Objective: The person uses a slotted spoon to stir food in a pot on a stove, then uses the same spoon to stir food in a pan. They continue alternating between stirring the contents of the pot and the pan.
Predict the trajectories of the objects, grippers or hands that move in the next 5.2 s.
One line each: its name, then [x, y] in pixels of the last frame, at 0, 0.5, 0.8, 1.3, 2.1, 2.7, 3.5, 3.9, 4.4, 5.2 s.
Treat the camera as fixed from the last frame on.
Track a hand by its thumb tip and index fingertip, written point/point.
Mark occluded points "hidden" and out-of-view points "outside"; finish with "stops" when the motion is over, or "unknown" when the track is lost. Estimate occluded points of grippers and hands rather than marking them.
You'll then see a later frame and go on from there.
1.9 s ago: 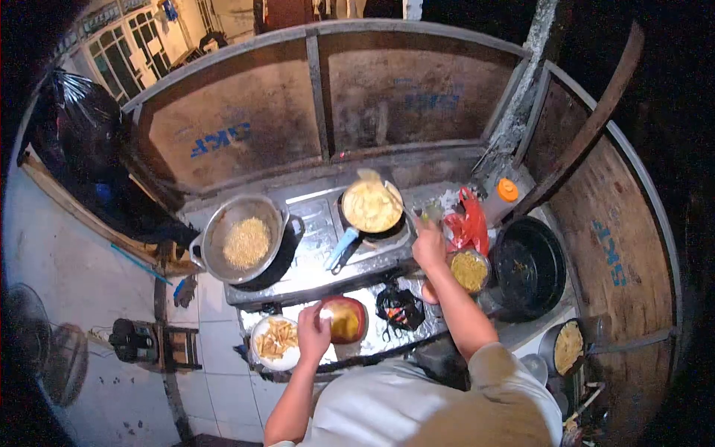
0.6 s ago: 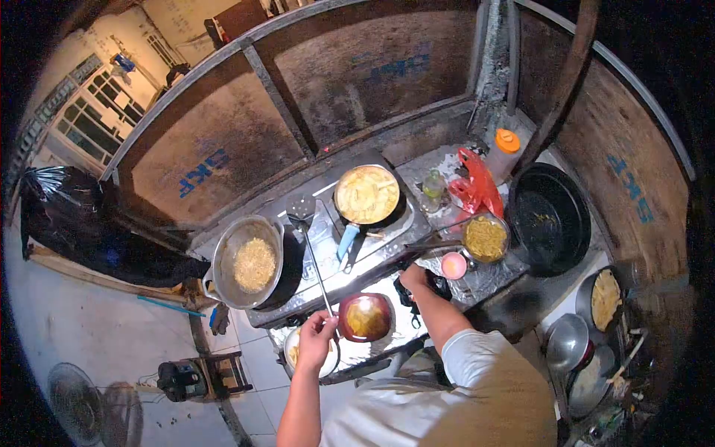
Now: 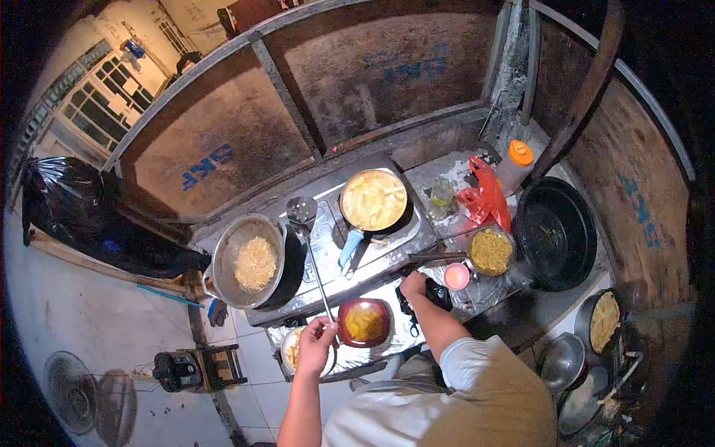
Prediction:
long metal slotted spoon: [315, 267] [313, 274] [319, 273] [324, 275] [367, 270] [348, 268] [315, 324] [321, 319] [316, 310] [309, 307]
left hand: [334, 325]/[335, 322] [333, 331]/[334, 329] [335, 330]/[337, 327] [338, 329]/[341, 328] [321, 370]/[322, 361] [303, 402]/[308, 405] [335, 371]/[340, 370] [340, 361]/[345, 361] [332, 344]/[337, 342] [326, 341]/[332, 341]
right hand: [402, 279]/[410, 278] [407, 280]/[410, 279] [405, 278]/[413, 276] [405, 284]/[414, 278] [376, 294]/[370, 299] [369, 285]/[365, 291] [328, 356]/[328, 354] [413, 270]/[415, 276] [404, 271]/[410, 278] [403, 275]/[403, 278]

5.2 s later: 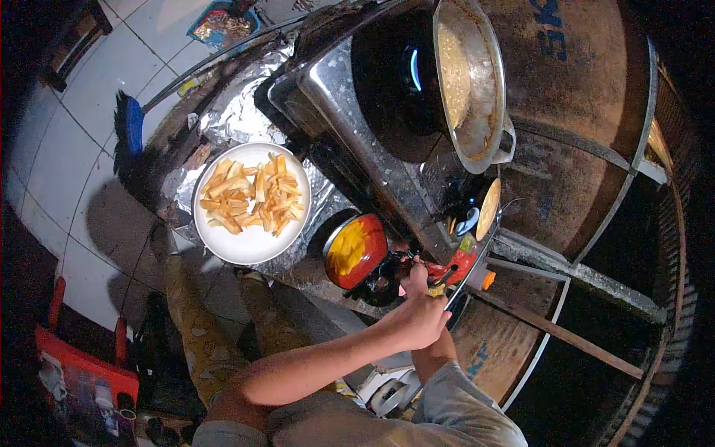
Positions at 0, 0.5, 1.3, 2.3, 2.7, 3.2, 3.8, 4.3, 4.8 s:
long metal slotted spoon: [477, 261] [476, 262] [477, 262] [478, 263] [479, 263] [479, 261] [479, 261] [501, 284] [519, 333]
left hand: [447, 311]/[435, 308] [451, 314]/[441, 311] [447, 312]/[437, 308] [448, 311]/[439, 308] [449, 313]/[439, 310] [450, 313]/[440, 311] [451, 315]/[441, 311] [478, 331]/[464, 331] [487, 377]/[477, 375]
right hand: [416, 255]/[412, 256] [416, 256]/[413, 257] [409, 253]/[411, 255] [409, 253]/[409, 255] [407, 254]/[410, 254] [406, 256]/[410, 253] [400, 269]/[408, 253] [442, 291]/[431, 288] [499, 355]/[492, 349]

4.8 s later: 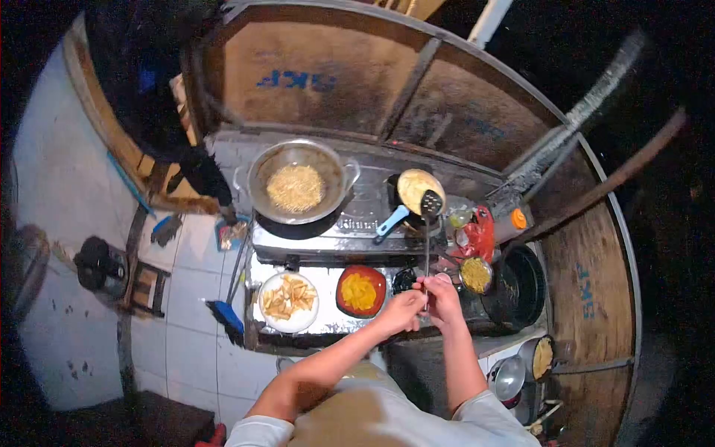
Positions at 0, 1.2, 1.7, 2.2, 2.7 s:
long metal slotted spoon: [428, 251] [462, 203] [459, 207] [458, 216] [444, 257]
left hand: [425, 299]/[427, 303] [361, 309]/[361, 312] [370, 310]/[370, 311] [341, 323]/[343, 323] [298, 345]/[302, 346]
right hand: [429, 278]/[420, 278] [470, 227]/[469, 226] [466, 238]/[465, 233] [452, 245]/[451, 245] [440, 285]/[434, 282]

